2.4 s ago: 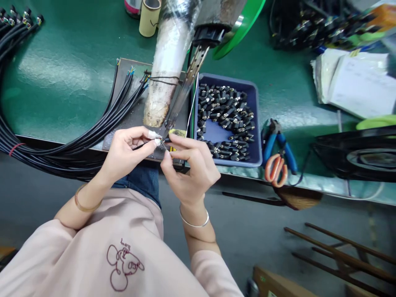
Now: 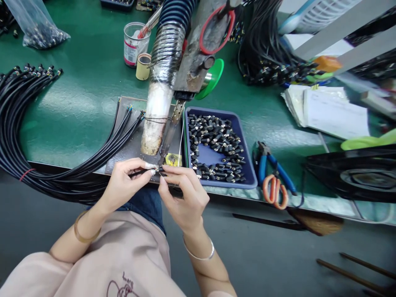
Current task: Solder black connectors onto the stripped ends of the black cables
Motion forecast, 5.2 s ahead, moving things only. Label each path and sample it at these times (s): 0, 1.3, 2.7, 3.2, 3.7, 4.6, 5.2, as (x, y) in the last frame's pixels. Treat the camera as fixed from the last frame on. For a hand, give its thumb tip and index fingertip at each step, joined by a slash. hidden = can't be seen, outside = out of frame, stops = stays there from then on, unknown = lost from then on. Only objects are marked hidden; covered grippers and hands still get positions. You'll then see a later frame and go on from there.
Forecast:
orange-handled scissors: (275, 188) (275, 188) (275, 188) (275, 188) (320, 209) (166, 225) (168, 225)
black cable: (139, 172) (141, 174) (145, 192) (139, 186) (141, 187) (146, 189) (147, 190)
black connector: (161, 170) (162, 168) (165, 185) (165, 184) (165, 183) (164, 177) (163, 176)
left hand: (154, 173)/(154, 175) (154, 171)/(157, 178) (155, 187)/(156, 195) (151, 189)/(156, 189) (151, 187)/(154, 194) (155, 184)/(157, 190) (154, 185)/(159, 186)
right hand: (163, 177)/(162, 183) (162, 174)/(161, 180) (169, 193)/(161, 190) unknown

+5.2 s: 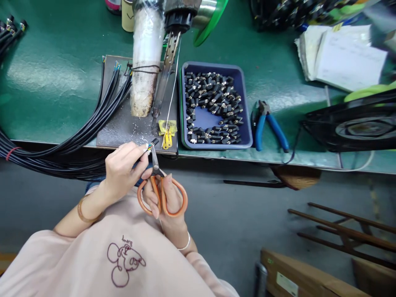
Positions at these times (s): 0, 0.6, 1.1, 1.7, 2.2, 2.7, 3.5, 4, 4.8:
orange-handled scissors: (160, 186) (209, 187) (266, 142) stops
black cable: (139, 158) (123, 151) (125, 152) (128, 144) (130, 139) (132, 140) (129, 159) hidden hidden
black connector: (155, 142) (148, 140) (150, 147) (152, 138) (156, 132) (157, 134) (143, 151) hidden hidden
black cable: hidden hidden hidden hidden hidden hidden hidden (87, 69) (108, 136)
solder wire: (173, 95) (173, 95) (173, 95) (173, 95) (172, 89) (173, 91) (178, 105) (210, 104) (198, 63)
left hand: (145, 152)/(150, 153) (138, 146)/(140, 148) (143, 151)/(145, 151) (147, 141)/(143, 144) (148, 136)/(147, 139) (149, 137)/(147, 140) (143, 158)/(145, 158) (97, 102)/(99, 97) (124, 137)/(121, 137)
right hand: (168, 171)/(146, 184) (203, 171)/(200, 164) (257, 135)/(267, 127) (165, 149)/(164, 148) (157, 140)/(157, 144) (158, 142)/(159, 148) (197, 143)/(201, 149) (203, 167)/(206, 171) (204, 113)/(207, 116)

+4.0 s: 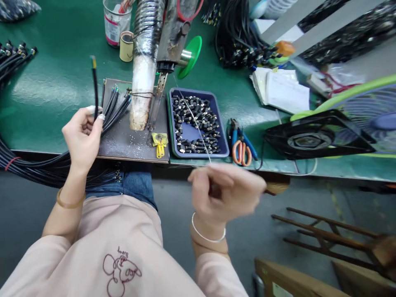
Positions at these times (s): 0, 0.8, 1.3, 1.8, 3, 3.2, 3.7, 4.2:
black cable: (96, 91) (111, 146) (132, 155) (134, 158) (134, 152) stops
black connector: hidden hidden (162, 150) (155, 152) (153, 144) stops
solder wire: (195, 122) (183, 90) (166, 120) (166, 118) (167, 115) stops
left hand: (102, 116)/(104, 113) (127, 147)/(122, 146) (152, 156)/(144, 156) (149, 156)/(145, 158) (150, 145)/(143, 151) (151, 144)/(144, 150) (148, 150)/(144, 153) (148, 147)/(143, 151)
right hand: (193, 172)/(196, 175) (191, 128)/(194, 131) (160, 155)/(162, 157) (155, 161)/(154, 160) (153, 152)/(154, 155) (153, 150)/(154, 152) (152, 155)/(153, 158) (151, 149)/(150, 153)

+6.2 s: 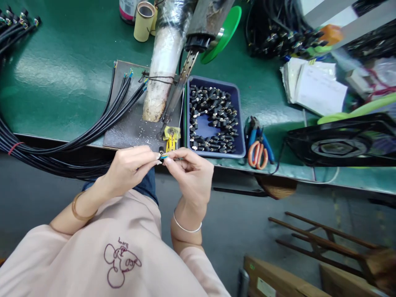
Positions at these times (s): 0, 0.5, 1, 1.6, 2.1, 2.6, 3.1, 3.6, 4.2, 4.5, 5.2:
black cable: (147, 161) (141, 159) (139, 153) (141, 154) (141, 155) (142, 163) (138, 158) (139, 159) (138, 155) (140, 152) (141, 146)
black connector: (170, 158) (162, 158) (162, 155) (163, 156) (166, 157) (169, 157) (164, 158) (165, 153) (162, 149) (164, 146) (164, 137)
left hand: (158, 160)/(154, 167) (159, 160)/(152, 161) (159, 157)/(151, 156) (159, 158)/(152, 157) (159, 159)/(153, 157) (160, 167)/(154, 164) (157, 161)/(152, 166) (157, 157)/(153, 161) (155, 153)/(151, 155) (158, 149)/(153, 152) (160, 140)/(152, 147)
right hand: (165, 158)/(164, 161) (161, 159)/(160, 163) (164, 160)/(158, 152) (165, 162)/(159, 153) (173, 158)/(170, 148) (165, 158)/(165, 156) (162, 159)/(162, 161) (164, 154)/(161, 153) (197, 156)/(201, 144) (166, 155)/(166, 154) (164, 146)/(165, 150)

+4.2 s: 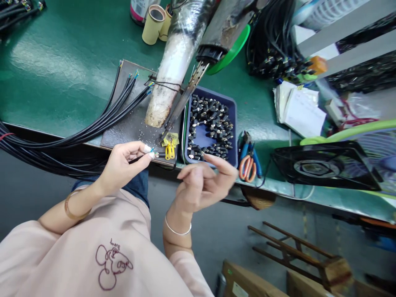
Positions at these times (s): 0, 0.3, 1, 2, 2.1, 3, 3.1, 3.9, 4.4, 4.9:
black cable: (136, 158) (138, 155) (140, 149) (138, 149) (136, 149) (135, 152) (136, 151) (142, 141) (141, 142) (139, 149)
black connector: (161, 154) (163, 151) (163, 143) (162, 148) (161, 150) (161, 151) (161, 149) (166, 139) (165, 141) (163, 149)
solder wire: (187, 128) (188, 122) (188, 116) (186, 119) (185, 119) (183, 120) (184, 120) (188, 114) (187, 114) (190, 123)
left hand: (154, 158)/(149, 159) (157, 154)/(152, 157) (159, 145)/(151, 151) (160, 148)/(152, 153) (158, 148)/(148, 159) (152, 153)/(147, 155) (153, 153)/(149, 153) (159, 140)/(156, 144) (159, 141)/(155, 144) (155, 150)/(151, 152)
right hand: (196, 165)/(201, 153) (164, 161)/(165, 160) (163, 151)/(164, 156) (163, 156)/(166, 158) (164, 158)/(165, 159) (160, 156)/(160, 158) (161, 155)/(161, 158) (164, 146)/(164, 149) (163, 152)/(163, 156) (187, 156)/(188, 154)

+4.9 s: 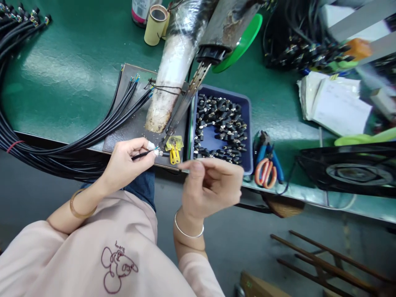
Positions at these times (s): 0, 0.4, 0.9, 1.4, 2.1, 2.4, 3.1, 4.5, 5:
black cable: (140, 155) (141, 152) (143, 150) (142, 157) (135, 164) stops
black connector: (165, 154) (166, 149) (168, 148) (167, 155) (164, 164) (168, 166) (164, 163) (167, 167) (167, 165)
solder wire: (193, 128) (191, 121) (190, 120) (192, 123) (185, 128) stops
left hand: (157, 155)/(153, 157) (158, 150)/(153, 152) (159, 147)/(155, 151) (158, 156)/(153, 160) (155, 165)/(151, 168) (154, 167)/(153, 171) (152, 162)/(150, 168) stops
right hand: (191, 163)/(192, 160) (168, 151)/(166, 153) (169, 153)/(168, 152) (169, 156)/(167, 158) (161, 169)/(158, 156) (168, 167)/(165, 157) (160, 164)/(160, 168) (168, 169)/(161, 165) (168, 171)/(162, 162)

